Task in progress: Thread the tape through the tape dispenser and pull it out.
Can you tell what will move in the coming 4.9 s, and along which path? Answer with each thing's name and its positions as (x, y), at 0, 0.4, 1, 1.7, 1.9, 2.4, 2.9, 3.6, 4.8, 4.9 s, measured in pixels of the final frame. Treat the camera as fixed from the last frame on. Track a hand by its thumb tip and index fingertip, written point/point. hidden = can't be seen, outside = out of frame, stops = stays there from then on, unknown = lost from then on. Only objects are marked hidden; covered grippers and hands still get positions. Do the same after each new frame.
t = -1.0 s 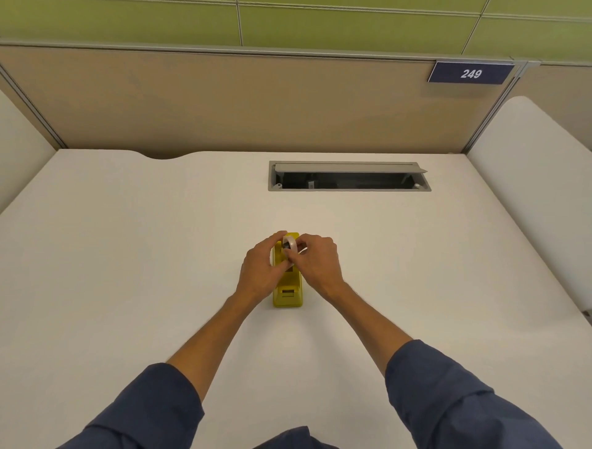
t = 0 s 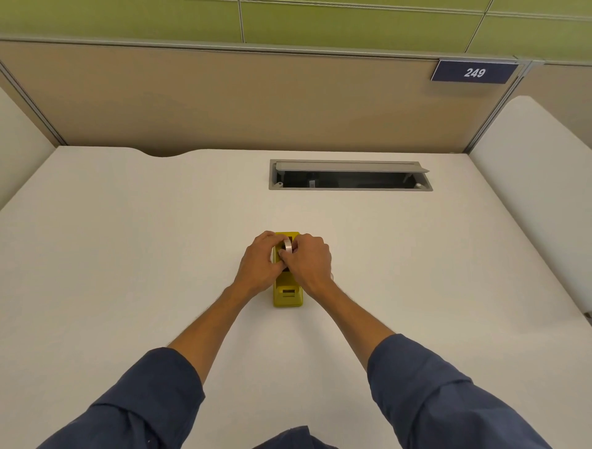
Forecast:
clear tape roll: (288, 245) (288, 249) (287, 250) (288, 257) stops
left hand: (287, 259)/(289, 240) (286, 263)/(287, 241) (285, 255)/(287, 243) (292, 256)/(282, 232) (292, 257)/(286, 235) (287, 259)/(290, 243) (280, 263)/(287, 242) (282, 293)/(283, 280) (281, 294)/(283, 284) (280, 294)/(282, 284)
right hand: (285, 250)/(291, 257) (285, 255)/(292, 254) (285, 247)/(290, 245) (288, 243)/(286, 246) (289, 244)/(287, 245) (289, 249)/(288, 251) (288, 263)/(288, 264) (288, 278)/(288, 277) (292, 301)/(292, 297) (292, 301)/(292, 297)

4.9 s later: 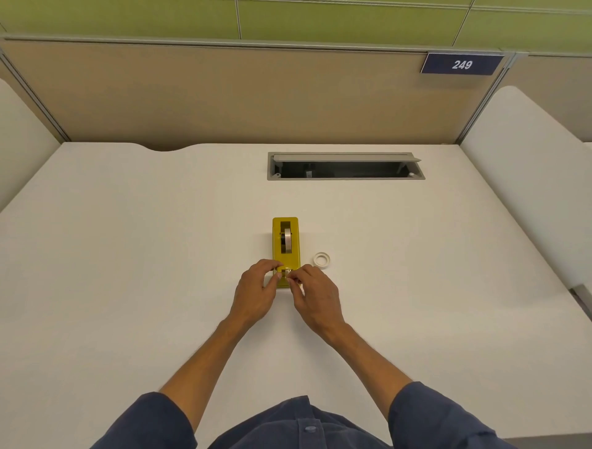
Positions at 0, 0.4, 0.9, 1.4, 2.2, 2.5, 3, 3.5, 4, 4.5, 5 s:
right hand: (290, 278)/(290, 275) (288, 282)/(290, 276) (292, 288)/(290, 275) (300, 272)/(300, 262) (290, 248)/(289, 263) (286, 256)/(287, 265) (286, 253)/(290, 259) (284, 240)/(292, 239) (282, 239)/(287, 237) (289, 254)/(291, 266) (288, 253)/(291, 266)

